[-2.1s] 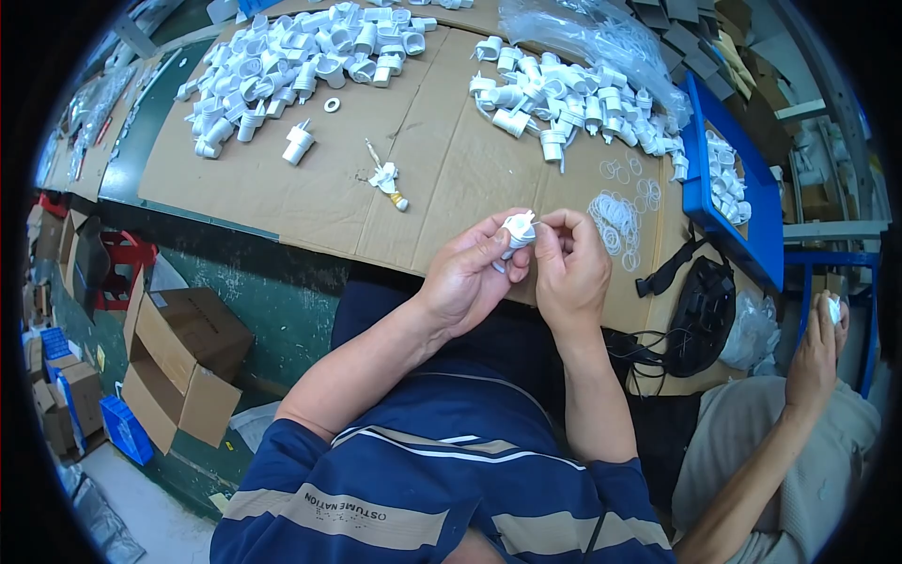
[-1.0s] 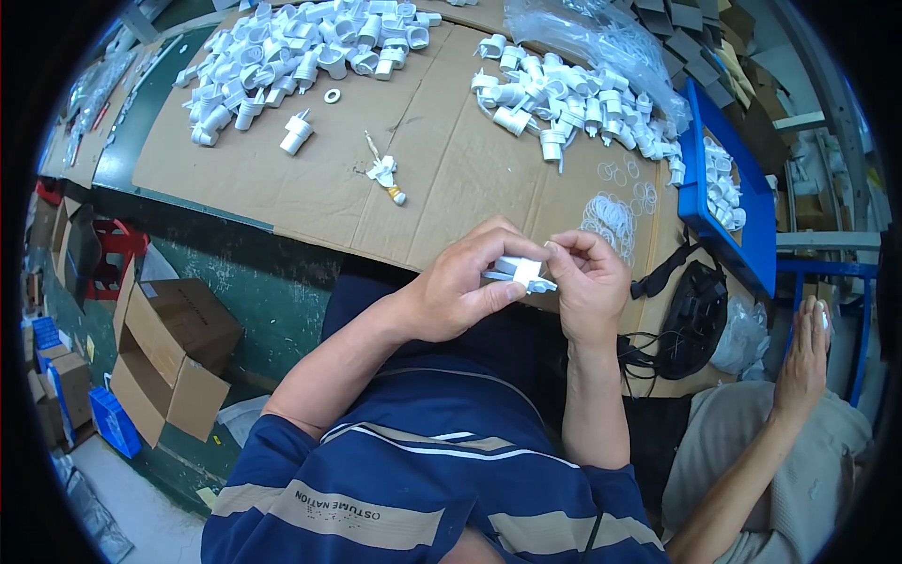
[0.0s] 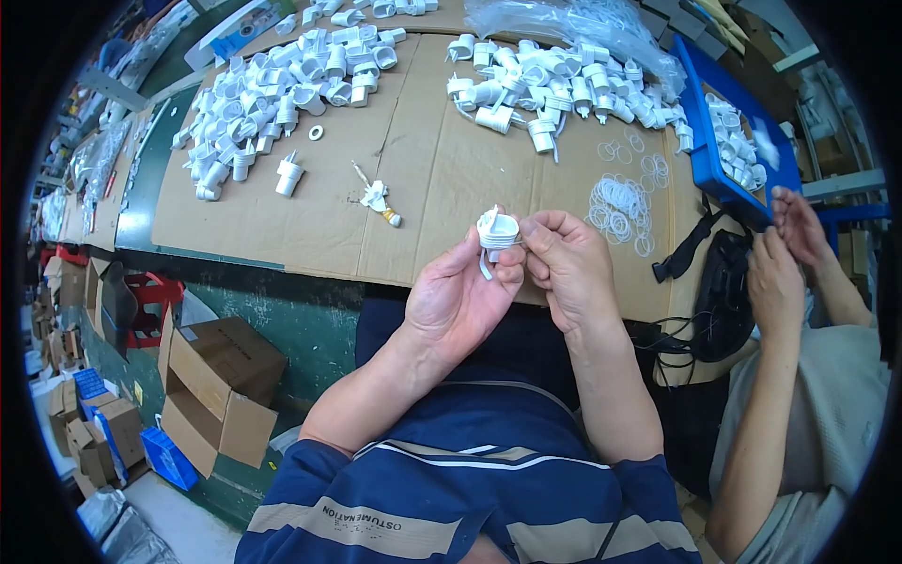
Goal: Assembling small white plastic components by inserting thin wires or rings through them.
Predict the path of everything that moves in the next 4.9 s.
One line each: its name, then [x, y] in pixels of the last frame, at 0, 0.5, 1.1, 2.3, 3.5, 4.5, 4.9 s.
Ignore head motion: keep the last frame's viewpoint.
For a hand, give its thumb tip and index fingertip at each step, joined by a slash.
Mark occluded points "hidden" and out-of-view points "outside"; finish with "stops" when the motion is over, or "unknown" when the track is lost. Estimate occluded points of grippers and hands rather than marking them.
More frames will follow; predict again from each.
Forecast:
white plastic valve component: [498, 231] [492, 230] [481, 235] [490, 240] [510, 238] [512, 253] [509, 252]
thin white rubber ring: [507, 238] [504, 238] [485, 245] hidden hidden hidden hidden
thin white rubber ring: hidden hidden hidden hidden [623, 218] [528, 252] [524, 253]
left hand: [475, 226]/[503, 211] [471, 226]/[498, 210] [459, 228]/[485, 211] [473, 236]/[501, 220] [503, 239]/[520, 217] [511, 263]/[521, 231] [511, 266]/[518, 234]
right hand: [526, 228]/[526, 229] [522, 225]/[524, 223] [507, 252]/[506, 237] [511, 273]/[517, 241] [629, 215]/[621, 213] [539, 257]/[534, 258] [533, 255]/[530, 254]

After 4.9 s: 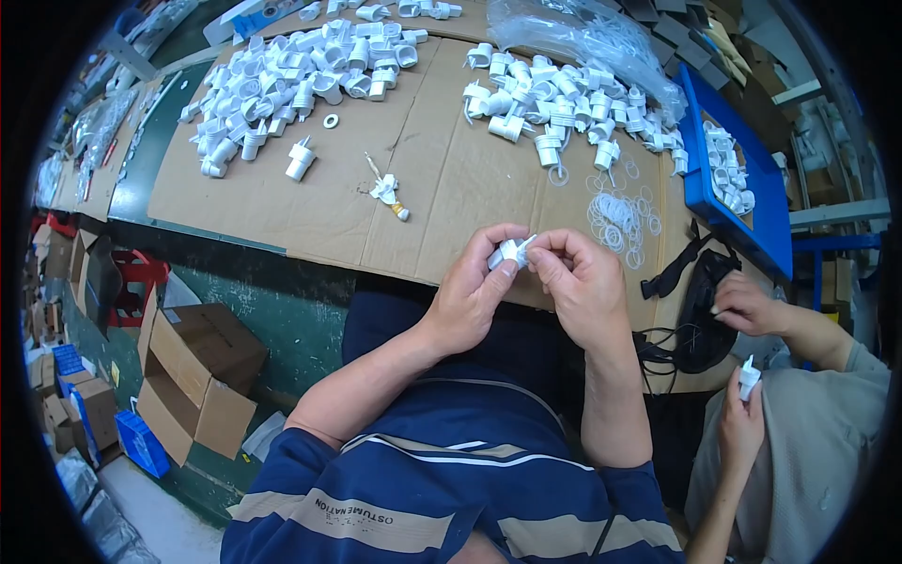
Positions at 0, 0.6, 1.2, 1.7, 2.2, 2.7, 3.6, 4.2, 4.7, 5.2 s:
white plastic valve component: [510, 254] [499, 250] [499, 265] [508, 272] [510, 298] [508, 299] [498, 261] stops
thin white rubber ring: [526, 255] [515, 258] [515, 257] [525, 253] [528, 280] [528, 285] [510, 278] [509, 269] [505, 267] hidden
left hand: [511, 267]/[519, 237] [495, 258]/[506, 226] [484, 262]/[505, 237] [490, 273]/[512, 247] [505, 312]/[524, 251] [502, 320]/[527, 266] [478, 258]/[507, 242] [476, 252]/[510, 242] [475, 254]/[515, 246] [503, 292]/[499, 223]
right hand: [534, 258]/[531, 257] [528, 262]/[528, 249] [526, 262]/[527, 251] [536, 261]/[538, 254] [537, 273]/[537, 264] [534, 279]/[533, 271] [518, 287]/[515, 263] [523, 270]/[524, 251] [523, 257]/[520, 251] [525, 289]/[522, 259]

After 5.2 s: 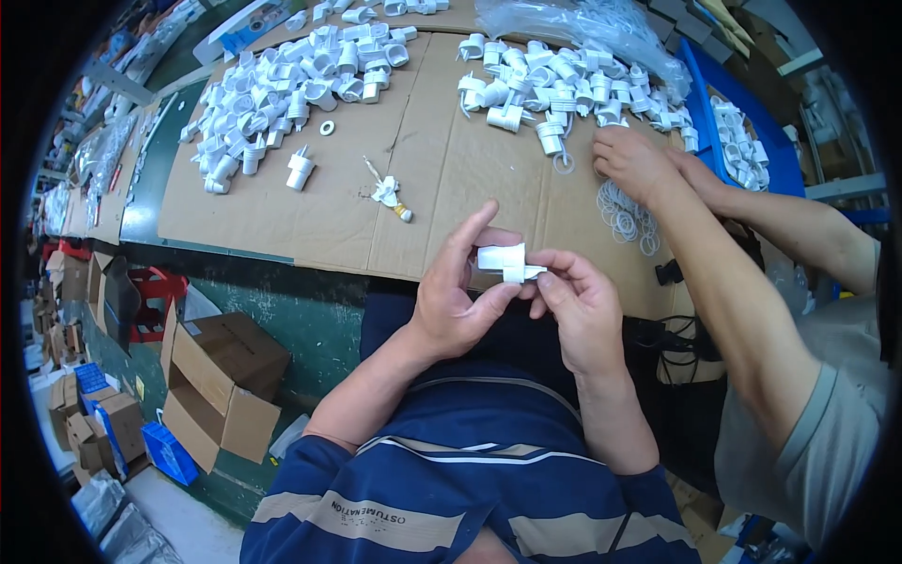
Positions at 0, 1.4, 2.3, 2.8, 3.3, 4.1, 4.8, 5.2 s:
white plastic valve component: [551, 138] [551, 138] [500, 188] [474, 145] [513, 212] [515, 238] stops
thin white rubber ring: hidden hidden hidden [623, 202] [565, 231] [534, 253] [532, 247] [532, 240]
left hand: [512, 288]/[503, 218] [493, 241]/[504, 203] [506, 201]/[511, 178] [463, 141]/[473, 120] [514, 221]/[517, 180] [514, 262]/[521, 207] [518, 254]/[525, 202] [509, 244]/[525, 217]
right hand: [536, 284]/[531, 252] [642, 164]/[641, 154] [525, 224]/[526, 192] [622, 216]/[623, 204] [577, 226]/[572, 221] [539, 248]/[536, 243] [538, 247]/[536, 239] [552, 247]/[549, 232]

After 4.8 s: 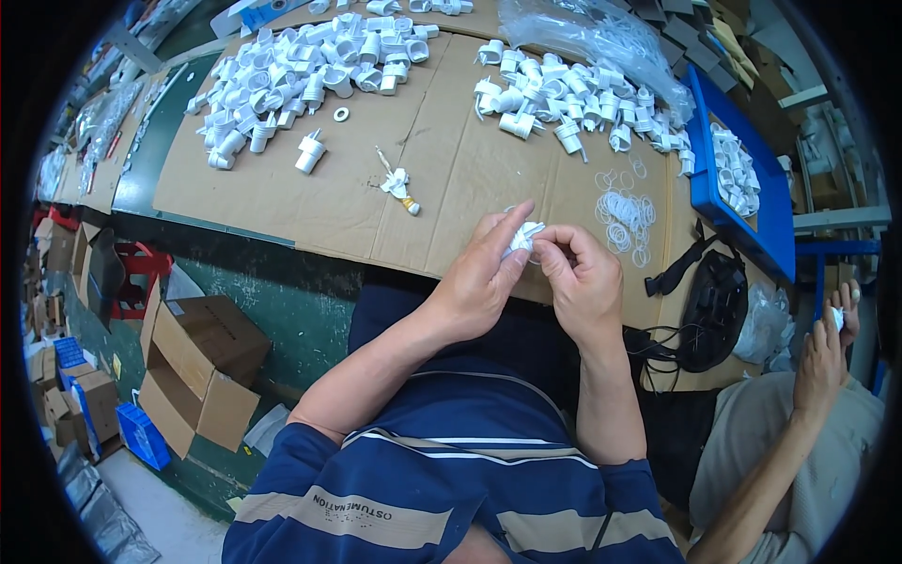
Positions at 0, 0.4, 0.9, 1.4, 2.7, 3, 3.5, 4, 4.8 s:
white plastic valve component: [523, 237] [520, 237] [527, 250] [532, 257] [532, 297] [533, 304] [535, 304] [529, 292] [508, 233]
thin white rubber ring: [534, 250] [534, 243] [549, 240] [545, 242] [552, 289] [553, 293] [551, 286] [548, 281] [517, 243]
left hand: [520, 255]/[530, 206] [511, 245]/[527, 221] [510, 242]/[537, 229] [513, 253]/[540, 237] [530, 315]/[545, 280] [536, 325]/[545, 293] [535, 326]/[533, 303] [524, 313]/[522, 290] [482, 230]/[502, 225]
right hand: [540, 251]/[539, 243] [552, 251]/[551, 237] [562, 244]/[564, 234] [558, 247]/[559, 242] [556, 280]/[556, 273] [553, 283]/[555, 274] [555, 280]/[556, 269] [552, 280]/[553, 270] [530, 236]/[524, 234]

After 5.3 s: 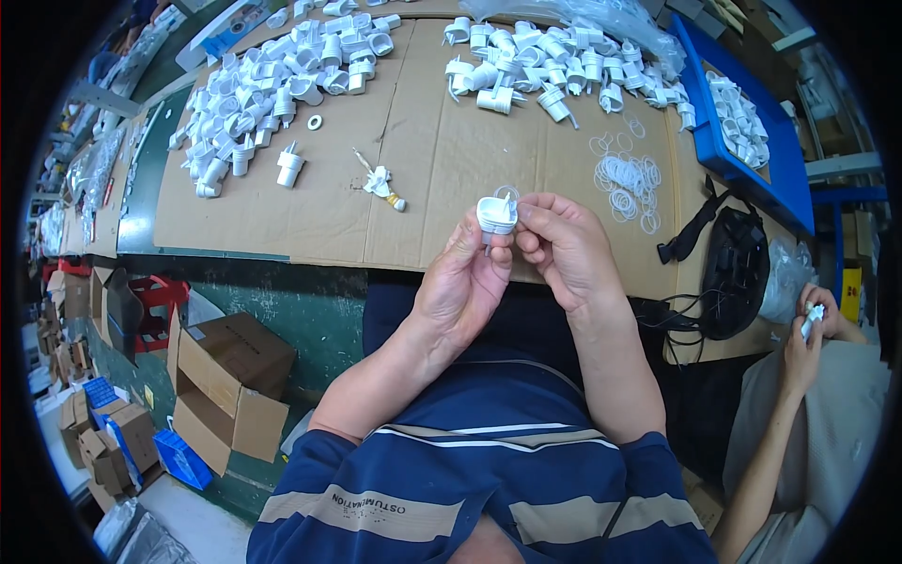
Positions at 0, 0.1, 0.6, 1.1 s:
white plastic valve component: [496, 216] [493, 216] [483, 220] [465, 208]
thin white rubber ring: [509, 221] [501, 223] [486, 231] hidden
left hand: [470, 218]/[493, 208] [467, 216]/[491, 206] [470, 214]/[500, 201] [437, 206]/[482, 198]
right hand: [525, 210]/[516, 210] [526, 211]/[516, 208] [507, 242]/[504, 224] [545, 219]/[540, 204]

